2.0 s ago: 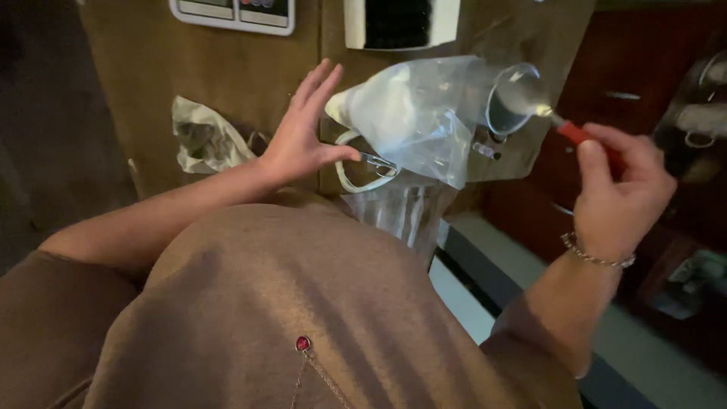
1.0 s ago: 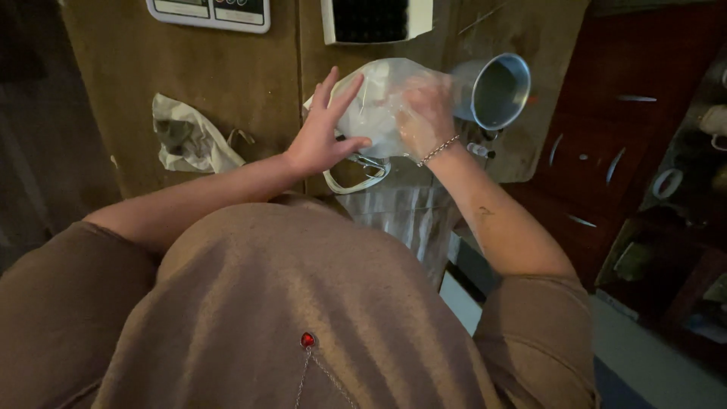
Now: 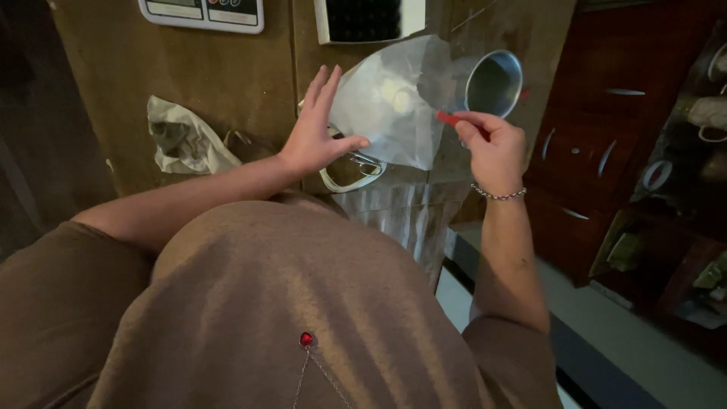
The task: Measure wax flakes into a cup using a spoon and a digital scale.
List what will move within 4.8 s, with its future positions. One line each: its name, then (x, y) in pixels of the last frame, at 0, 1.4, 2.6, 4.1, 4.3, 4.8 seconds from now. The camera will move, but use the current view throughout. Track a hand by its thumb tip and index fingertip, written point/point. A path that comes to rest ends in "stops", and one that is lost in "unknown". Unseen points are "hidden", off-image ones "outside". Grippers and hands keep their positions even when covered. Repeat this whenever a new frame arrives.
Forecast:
metal spoon with red handle: (437, 115) (475, 110) (493, 76) outside outside outside
left hand: (368, 148)/(334, 67) (349, 136)/(340, 98) (329, 132)/(317, 91) (246, 68)/(210, 32) stops
right hand: (459, 125)/(458, 117) (499, 125)/(498, 114) (519, 90)/(520, 75) outside outside outside

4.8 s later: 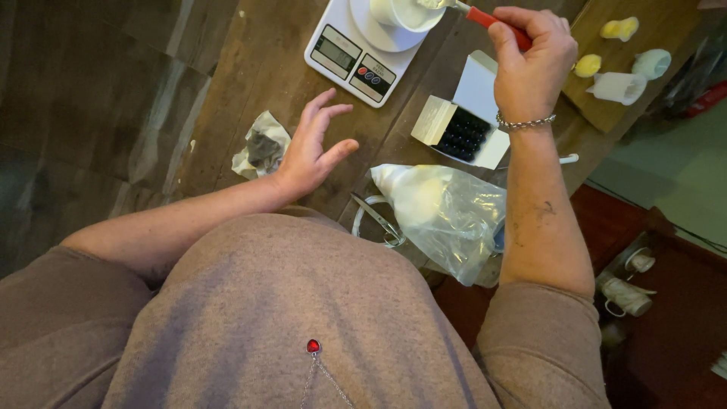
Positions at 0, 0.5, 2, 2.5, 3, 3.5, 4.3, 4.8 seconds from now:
metal spoon with red handle: (468, 11) (470, 6) (486, 14) (523, 73) (537, 253) (467, 249) (433, 214) (431, 185)
white plastic cup: (404, 10) (404, 10) (404, 10) (404, 10) (369, 60) (361, 44) (369, 29) (486, 336)
left hand: (355, 145)/(347, 107) (356, 145)/(348, 106) (363, 142)/(353, 99) (378, 120)/(343, 54) (383, 81)/(362, 17) (373, 68)/outside (369, 61)/outside (452, 345)/(506, 289)
right hand: (497, 29)/(502, 16) (495, 26)/(501, 13) (514, 35)/(516, 26) (558, 102)/(558, 91) (570, 302)/(575, 293) (506, 300)/(513, 294) (491, 274)/(503, 270) (436, 325)/(443, 296)

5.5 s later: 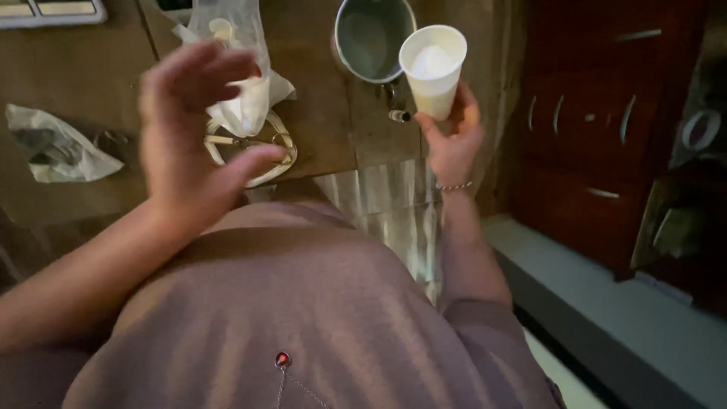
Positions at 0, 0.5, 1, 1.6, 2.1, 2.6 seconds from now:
white plastic cup: (433, 70) (398, 48) (352, 49) (281, 26) outside outside
left hand: (290, 163)/(211, 63) (145, 176)/(48, 127) (110, 171)/outside (28, 186)/outside outside outside
right hand: (417, 117)/(454, 82) (413, 90)/(432, 45) (392, 85)/(378, 37) (321, 44)/outside (268, 53)/(296, 2) outside

